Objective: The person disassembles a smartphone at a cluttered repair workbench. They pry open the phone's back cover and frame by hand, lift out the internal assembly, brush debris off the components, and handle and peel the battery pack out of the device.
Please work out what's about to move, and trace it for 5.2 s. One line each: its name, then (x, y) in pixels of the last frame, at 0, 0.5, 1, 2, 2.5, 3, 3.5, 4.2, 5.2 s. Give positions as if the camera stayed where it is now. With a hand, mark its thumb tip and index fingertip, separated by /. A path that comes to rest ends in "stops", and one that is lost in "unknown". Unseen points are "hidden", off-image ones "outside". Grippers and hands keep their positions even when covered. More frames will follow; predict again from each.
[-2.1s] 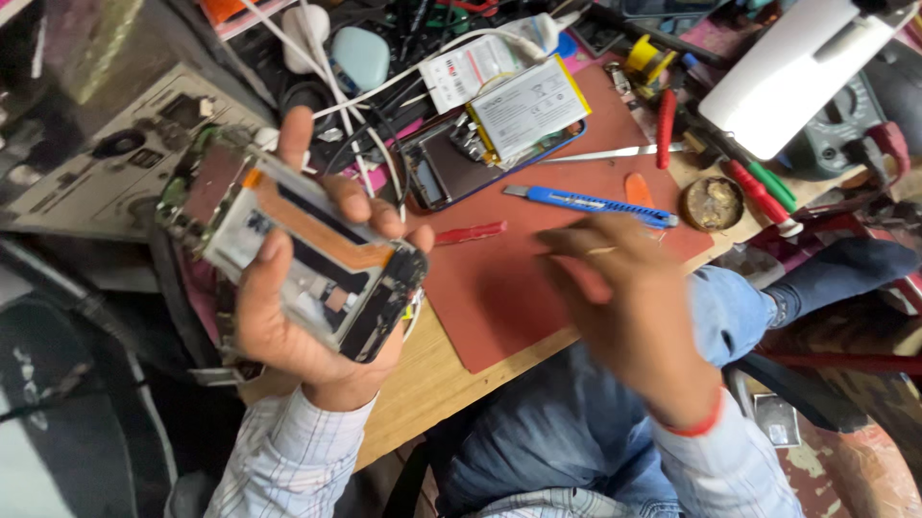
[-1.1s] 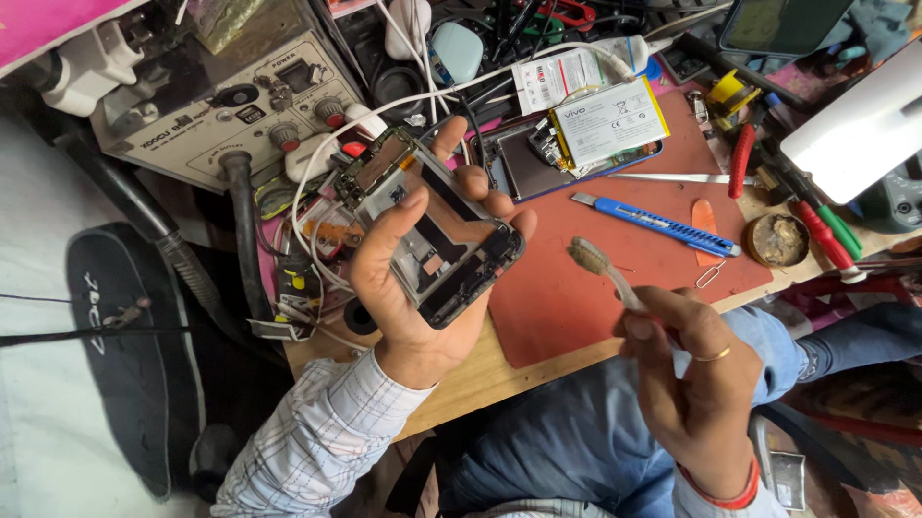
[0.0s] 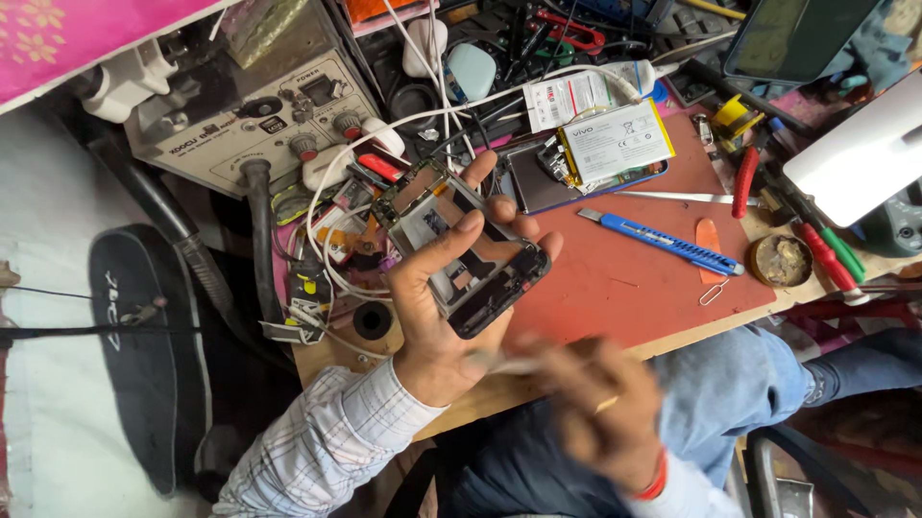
opened smartphone chassis with orange flex cable: (461, 248) (459, 248) (455, 248) (458, 254) (459, 255) (459, 252) (432, 242) (454, 260) (459, 263)
toothbrush with translucent red handle: (533, 366) (637, 303) (553, 329) (578, 358) (576, 359) (569, 347) (657, 300) (669, 230) (669, 230)
thin metal needle: (622, 281) (622, 281) (622, 281) (622, 281) (622, 281) (622, 281) (622, 281) (616, 297) (519, 294)
left hand: (468, 219)/(486, 152) (466, 224)/(485, 154) (463, 227)/(481, 155) (457, 223)/(488, 171) (461, 226)/(486, 171) (466, 225)/(487, 169) (447, 211)/(459, 158) (446, 220)/(477, 188) (454, 224)/(480, 187)
right hand: (568, 364)/(542, 330) (636, 312)/(656, 293) (566, 329)/(571, 319) (576, 359)/(593, 354) (572, 359)/(588, 354) (568, 344)/(584, 340) (669, 281)/(667, 280) (628, 294)/(623, 276) (546, 306)/(558, 292)

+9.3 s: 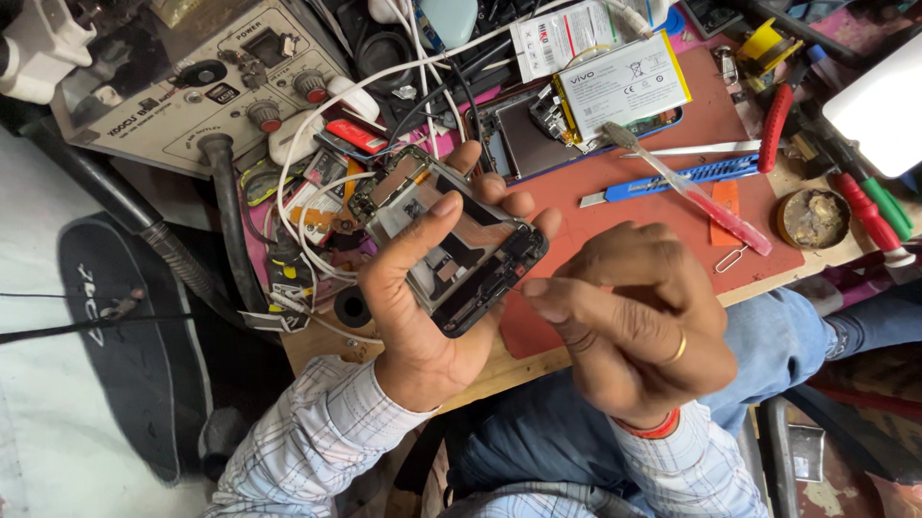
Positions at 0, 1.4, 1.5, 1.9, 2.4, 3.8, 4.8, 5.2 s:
opened smartphone chassis with orange flex cable: (448, 239) (446, 241) (447, 240) (446, 241) (446, 241) (501, 274) (476, 249) (485, 267)
toothbrush with translucent red handle: (687, 189) (687, 189) (687, 189) (687, 189) (687, 189) (689, 198) (682, 328) (609, 333)
left hand: (441, 206)/(471, 151) (436, 206)/(469, 148) (438, 206)/(469, 150) (439, 206)/(469, 152) (439, 211)/(473, 156) (508, 258)/(533, 199) (490, 236)/(504, 161) (509, 252)/(511, 177)
right hand: (548, 294)/(551, 284) (544, 290)/(560, 272) (543, 289)/(553, 276) (535, 301)/(544, 292) (537, 289)/(543, 273) (687, 218)/(699, 184) (672, 321)/(685, 306) (601, 335)/(619, 325)

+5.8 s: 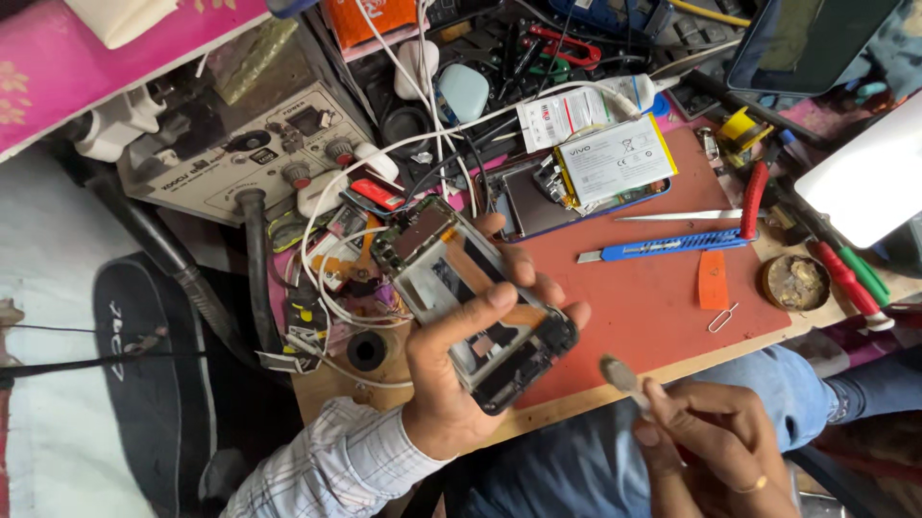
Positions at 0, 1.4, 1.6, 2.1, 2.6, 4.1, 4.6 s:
opened smartphone chassis with orange flex cable: (474, 302) (459, 315) (463, 312) (471, 302) (510, 307) (409, 245) (416, 267)
toothbrush with translucent red handle: (647, 409) (613, 443) (637, 435) (744, 294) (667, 265) (660, 275) (660, 275)
left hand: (503, 298)/(503, 224) (549, 352)/(521, 248) (555, 351)/(528, 248) (570, 351)/(543, 248) (596, 390)/(590, 263) (442, 239)/(448, 193) (433, 257)/(383, 202)
right hand: (639, 418)/(654, 403) (662, 451)/(671, 423) (680, 429)/(681, 417) (740, 324)/(744, 281) (677, 292)/(650, 247) (695, 256)/(697, 209) (644, 195)/(640, 177)

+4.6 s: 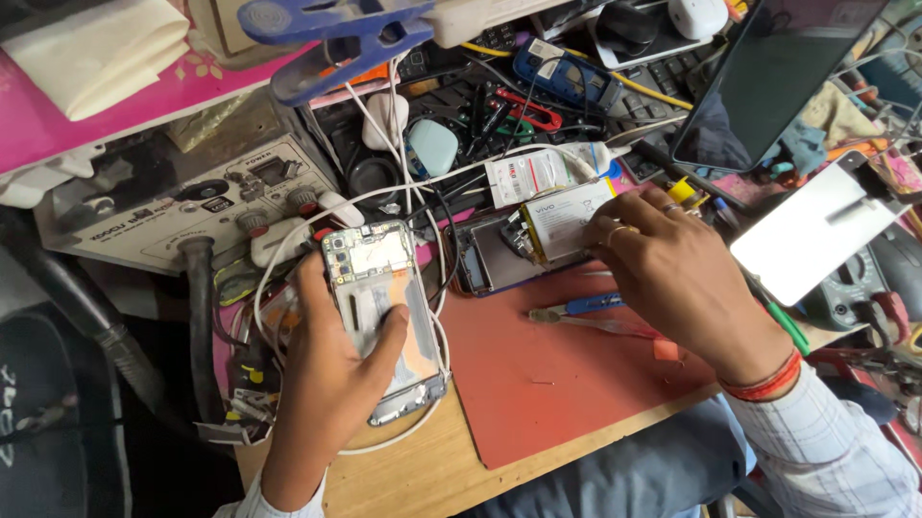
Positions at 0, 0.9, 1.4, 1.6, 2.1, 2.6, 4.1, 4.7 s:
white phone battery with yellow edges: (572, 219) (624, 334) (565, 394) (556, 381) (552, 375) (554, 384) (526, 355) (529, 354)
left hand: (399, 307)/(347, 250) (395, 313)/(338, 253) (557, 417)/(555, 384) (549, 411)/(559, 379) (547, 427)/(553, 371) (547, 431)/(543, 397) (538, 413)/(526, 341) (540, 415)/(530, 351)
right hand: (598, 249)/(594, 233) (690, 323)/(683, 306) (631, 392)/(626, 367) (611, 411)/(611, 361) (597, 436)/(601, 392) (581, 432)/(588, 382) (583, 405)/(592, 370) (582, 405)/(592, 373)

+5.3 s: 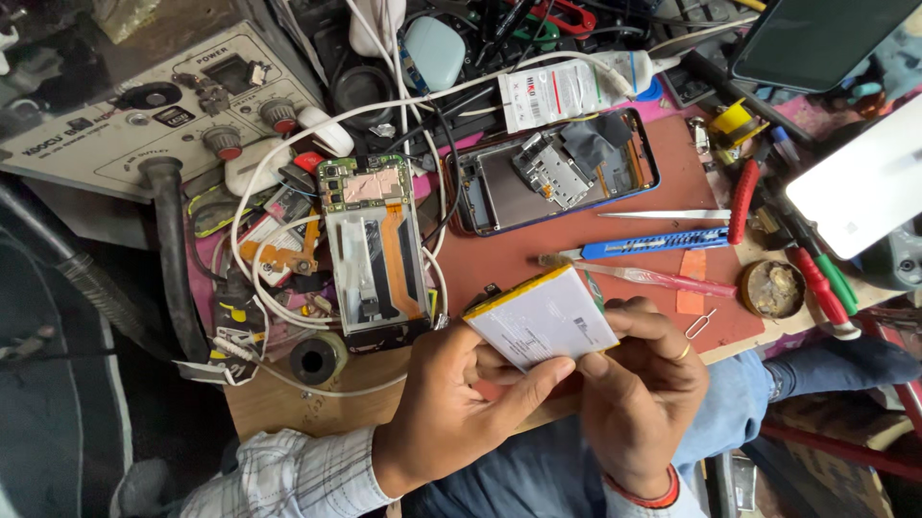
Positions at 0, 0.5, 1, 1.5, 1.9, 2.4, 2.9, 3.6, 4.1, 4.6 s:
white phone battery with yellow edges: (542, 318) (534, 325) (551, 324) (585, 364) (585, 371) (565, 369) (553, 361) (586, 372) (614, 387) (639, 446)
left hand: (559, 370)/(547, 321) (552, 374)/(543, 326) (548, 360)/(550, 325) (569, 384)/(565, 366) (568, 392)/(562, 370) (547, 374)/(563, 350) (565, 376)/(560, 354) (564, 389)/(569, 365) (567, 404)/(582, 380) (588, 468)/(594, 444)
right hand: (595, 361)/(601, 329) (592, 361)/(598, 328) (602, 350)/(608, 331) (613, 348)/(617, 324) (613, 363)/(618, 334) (590, 384)/(604, 355) (582, 383)/(598, 354) (610, 386)/(620, 359) (621, 396)/(634, 367) (638, 444)/(657, 410)

